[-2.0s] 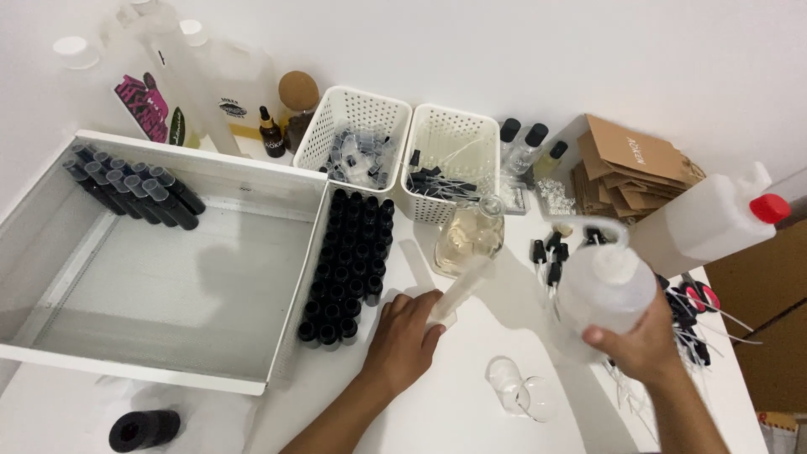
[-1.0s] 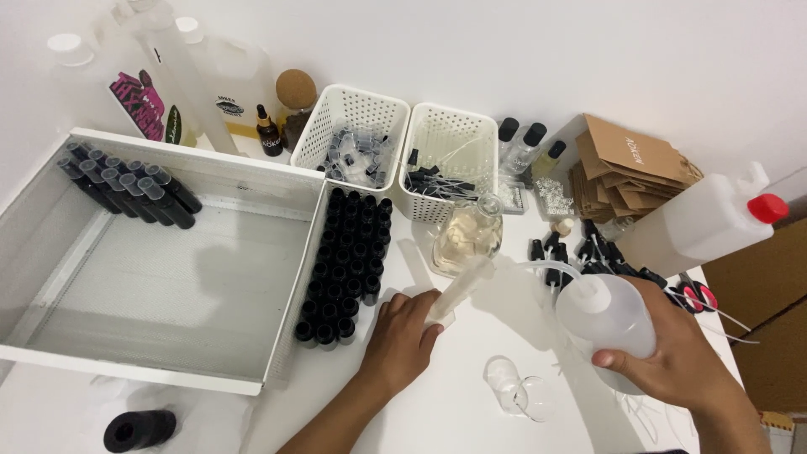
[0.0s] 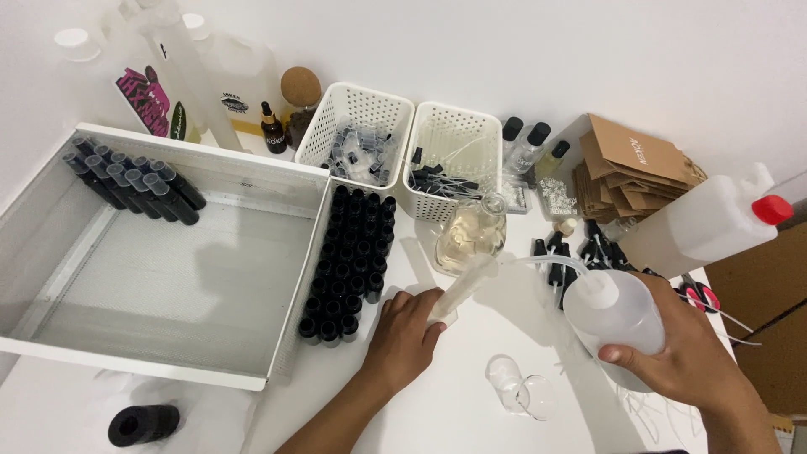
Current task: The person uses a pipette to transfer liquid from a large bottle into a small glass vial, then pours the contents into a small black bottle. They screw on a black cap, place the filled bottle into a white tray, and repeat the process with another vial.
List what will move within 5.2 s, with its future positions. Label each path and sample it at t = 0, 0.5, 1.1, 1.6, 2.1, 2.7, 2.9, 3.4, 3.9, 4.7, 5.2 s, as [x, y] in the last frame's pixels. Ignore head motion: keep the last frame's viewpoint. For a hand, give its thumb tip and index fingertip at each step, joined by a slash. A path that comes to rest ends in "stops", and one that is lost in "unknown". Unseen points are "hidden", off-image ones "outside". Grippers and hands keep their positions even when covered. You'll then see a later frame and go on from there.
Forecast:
translucent plastic squeeze wash bottle: [613, 323] [613, 323] [612, 323] [613, 323] [613, 323] [598, 310] [587, 288] [541, 247] stops
small clear glass beaker: [520, 387] [520, 387] [520, 387] [520, 387] [520, 387] [520, 387] [520, 387] [520, 387] [520, 387] [472, 354] [430, 321]
left hand: [440, 327]/[442, 296] [440, 327]/[442, 295] [440, 326]/[441, 295] [440, 327]/[441, 294] [440, 327]/[441, 295] [440, 326]/[441, 294] [440, 327]/[442, 294] [440, 327]/[439, 292] [421, 321]/[435, 291] [480, 387]/[466, 325] [441, 344]/[423, 296]
right hand: [603, 349]/[621, 278] [605, 350]/[620, 278] [604, 349]/[620, 279] [603, 350]/[620, 278] [605, 350]/[619, 279] [594, 341]/[618, 272] [572, 316]/[609, 263] [529, 258]/[563, 229] [563, 427]/[572, 337] [455, 376]/[484, 333] [497, 308]/[502, 256]

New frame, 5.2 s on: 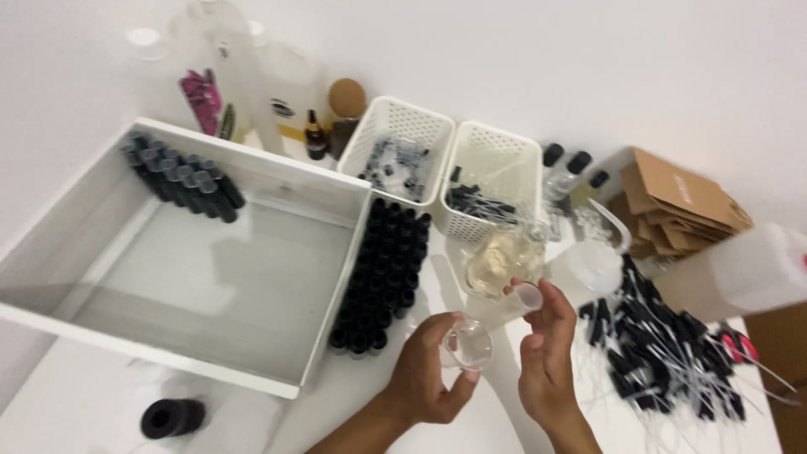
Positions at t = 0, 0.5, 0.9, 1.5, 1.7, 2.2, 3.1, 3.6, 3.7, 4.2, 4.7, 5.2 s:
plastic graduated cylinder: [507, 309] [541, 314] [587, 324] [592, 328] [593, 328] [556, 337] [558, 347] [562, 348] stops
small clear glass beaker: [464, 346] [466, 339] [472, 340] [476, 339] [478, 340] [478, 334] [485, 336] stops
left hand: [472, 371]/[456, 319] [474, 363]/[456, 314] [479, 357]/[472, 314] [483, 362]/[475, 315] [484, 362]/[477, 316] [487, 357]/[475, 310] [493, 361]/[482, 312] stops
right hand: [536, 340]/[541, 286] [551, 321]/[531, 296] [597, 326]/[564, 298] [611, 331]/[562, 319] [614, 333]/[562, 321] [549, 343]/[530, 334] [536, 354]/[534, 336] [538, 354]/[538, 336] [538, 354]/[539, 338] [537, 355]/[542, 340] stops

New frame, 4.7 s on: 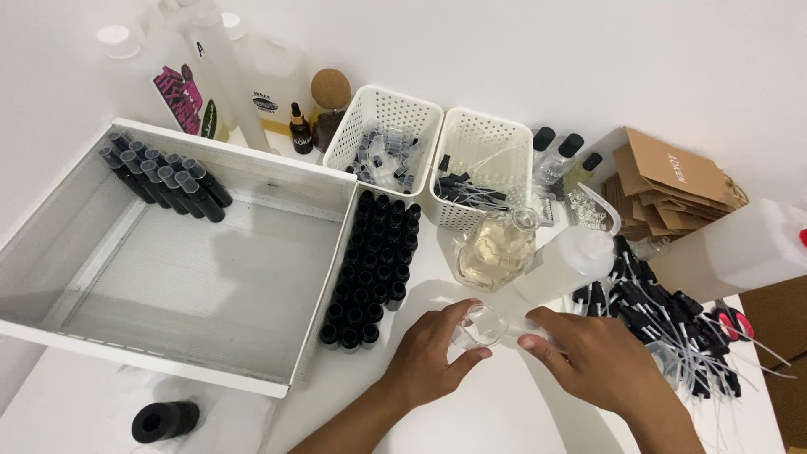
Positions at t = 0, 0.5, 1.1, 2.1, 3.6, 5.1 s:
plastic graduated cylinder: [557, 337] [558, 338] [561, 338] [566, 339] [581, 341] [532, 307]
right hand: [528, 342]/[537, 330] [526, 343]/[537, 331] [526, 344]/[536, 333] [526, 344]/[537, 330] [510, 346]/[541, 332] [535, 315]/[535, 292]

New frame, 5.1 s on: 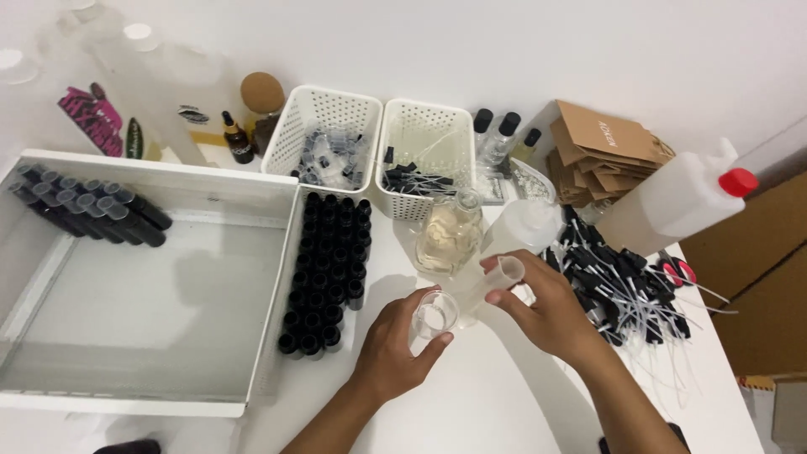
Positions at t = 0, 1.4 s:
small clear glass beaker: [431, 318] [481, 339]
left hand: [445, 337]/[430, 290] [367, 323]/[362, 318]
right hand: [488, 292]/[486, 270] [469, 356]/[488, 322]

